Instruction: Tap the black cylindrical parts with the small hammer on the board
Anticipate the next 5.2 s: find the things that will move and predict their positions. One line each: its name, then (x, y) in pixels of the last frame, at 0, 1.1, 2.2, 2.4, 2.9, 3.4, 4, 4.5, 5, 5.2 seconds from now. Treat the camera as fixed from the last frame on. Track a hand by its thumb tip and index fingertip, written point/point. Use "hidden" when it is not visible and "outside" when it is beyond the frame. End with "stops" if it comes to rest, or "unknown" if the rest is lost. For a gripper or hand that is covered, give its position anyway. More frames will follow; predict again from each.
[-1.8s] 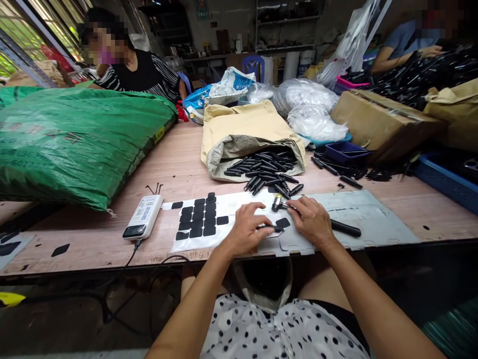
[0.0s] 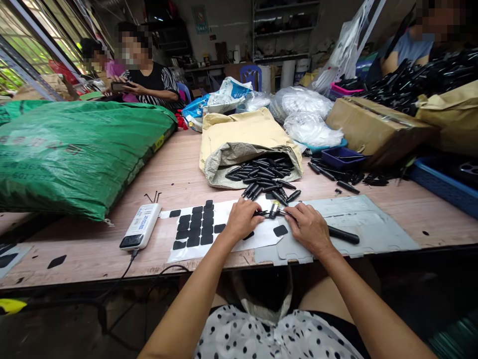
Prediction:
small hammer with black handle: (315, 224) (302, 232) (313, 225) (310, 225) (309, 224) (310, 225) (302, 225) stops
black cylindrical part: (261, 213) (259, 216) (283, 273) hidden hidden hidden hidden hidden hidden hidden
left hand: (263, 217)/(261, 212) (263, 224)/(256, 217) (281, 276)/(276, 265) (279, 297)/(276, 282) (246, 208)/(242, 199) (244, 183)/(240, 175) (241, 173)/(239, 168) (239, 171)/(237, 166) (240, 171)/(238, 165) (239, 170)/(235, 161)
right hand: (288, 215)/(285, 211) (274, 218)/(267, 210) (286, 215)/(282, 211) (285, 217)/(280, 214) (283, 218)/(281, 215) (283, 214)/(282, 211) (276, 179)/(281, 170) (248, 155)/(252, 160) (263, 139)/(266, 137) (269, 130)/(270, 129)

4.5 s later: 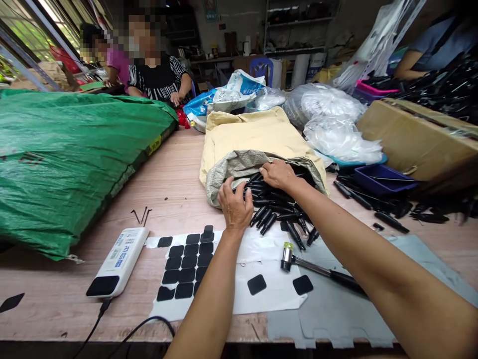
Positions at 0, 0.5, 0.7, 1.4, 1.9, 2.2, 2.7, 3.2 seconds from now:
beige woven sack: (258, 153) (258, 152) (259, 150) (266, 153) (262, 155) (267, 156) (263, 156) (255, 156)
left hand: (249, 191)/(246, 183) (250, 192)/(248, 183) (249, 191)/(245, 178) (221, 187)/(218, 180) (220, 189)/(198, 184) (224, 189)/(218, 185) (231, 202)/(226, 198) (229, 201)/(225, 196)
right hand: (260, 170)/(264, 174) (282, 151)/(284, 148) (291, 141)/(291, 139) (316, 138)/(302, 130) (328, 209)/(332, 205) (308, 233)/(308, 224) (295, 165)/(292, 157) (234, 121)/(235, 122)

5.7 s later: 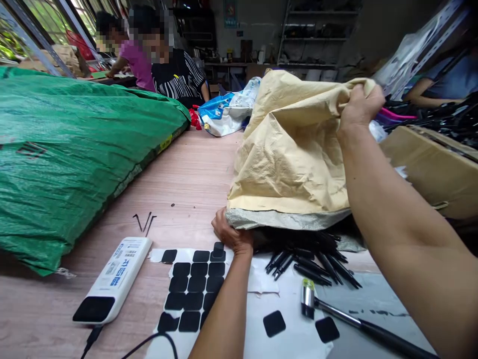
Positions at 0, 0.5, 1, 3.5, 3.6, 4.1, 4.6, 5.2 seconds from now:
beige woven sack: (299, 160) (297, 161) (292, 143) (301, 155) (302, 153) (298, 149) (287, 147) (298, 148)
left hand: (236, 214)/(230, 208) (241, 214)/(238, 212) (239, 212)/(237, 208) (229, 211)/(226, 203) (229, 210)/(226, 203) (245, 209)/(219, 198) (248, 201)/(245, 193) (244, 203)/(240, 191)
right hand: (357, 89)/(350, 81) (259, 88)/(297, 52) outside (376, 135)/(391, 127) (388, 157)/(403, 142) (335, 214)/(326, 193) (310, 175)/(306, 172) (368, 277)/(367, 253)

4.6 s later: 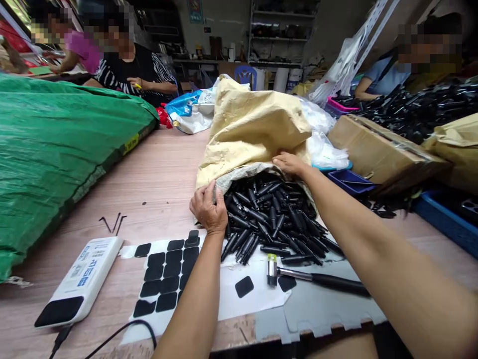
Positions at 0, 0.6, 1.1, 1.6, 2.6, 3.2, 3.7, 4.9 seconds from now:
black cylindrical part: hidden hidden hidden (220, 240) (220, 246) (211, 245) (212, 240) (213, 245)
left hand: (218, 189)/(215, 183) (214, 191)/(210, 181) (205, 202)/(193, 192) (218, 247)/(215, 238) (221, 246)/(218, 250) (212, 245)/(212, 246) (208, 247)/(211, 247) (217, 247)/(210, 242)
right hand: (274, 162)/(272, 161) (317, 236)/(318, 220) (311, 237)/(309, 221) (317, 264)/(313, 244) (337, 256)/(329, 240) (333, 262)/(331, 264) (320, 262)/(327, 275) (307, 284)/(313, 281)

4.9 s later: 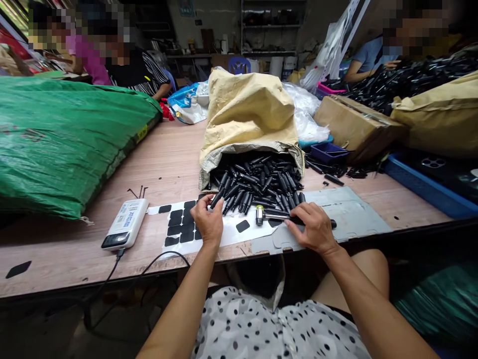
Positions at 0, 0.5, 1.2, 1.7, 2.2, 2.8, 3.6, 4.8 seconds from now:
small hammer with black handle: (296, 219) (297, 220) (291, 244) (291, 242) (340, 213) (318, 229) (318, 228) (303, 229)
black cylindrical part: (217, 198) (251, 238) (258, 224) (258, 223) (261, 223) (273, 239) hidden hidden
black cylindrical part: hidden hidden hidden hidden hidden hidden (230, 192) (257, 221)
left hand: (220, 200)/(215, 197) (250, 238)/(251, 233) (260, 228)/(259, 222) (260, 227)/(259, 222) (261, 227)/(258, 224) (269, 245)/(269, 246) (233, 197)/(231, 192) (259, 223)/(259, 219)
right hand: (288, 220)/(293, 218) (289, 219)/(288, 217) (290, 250)/(283, 226) (291, 251)/(281, 228) (342, 217)/(337, 203) (312, 210)/(312, 204) (312, 210)/(312, 204) (303, 231)/(299, 214)

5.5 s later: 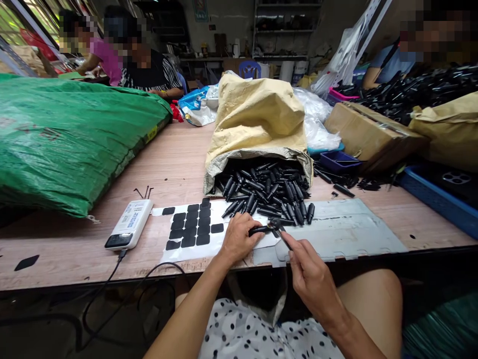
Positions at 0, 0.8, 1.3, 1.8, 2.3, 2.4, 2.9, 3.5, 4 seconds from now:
small hammer with black handle: (292, 251) (343, 229) (343, 229) (341, 229) (340, 229) (341, 229) (340, 222) (288, 251) (291, 251)
black cylindrical part: (261, 229) (263, 230) (287, 282) (276, 291) hidden hidden hidden hidden hidden
black cylindrical part: hidden hidden hidden hidden (229, 206) (225, 203) (261, 231) stops
left hand: (263, 233)/(264, 228) (264, 230)/(263, 230) (285, 290)/(285, 283) (280, 304)/(286, 293) (223, 208)/(224, 209) (224, 208)/(225, 207) (262, 234)/(261, 227) stops
right hand: (293, 255)/(282, 232) (331, 213)/(332, 204) (329, 212)/(332, 204) (327, 214)/(331, 205) (328, 212)/(331, 202) (327, 212)/(331, 203) (333, 212)/(333, 201) (284, 247)/(275, 225) (289, 245)/(279, 225)

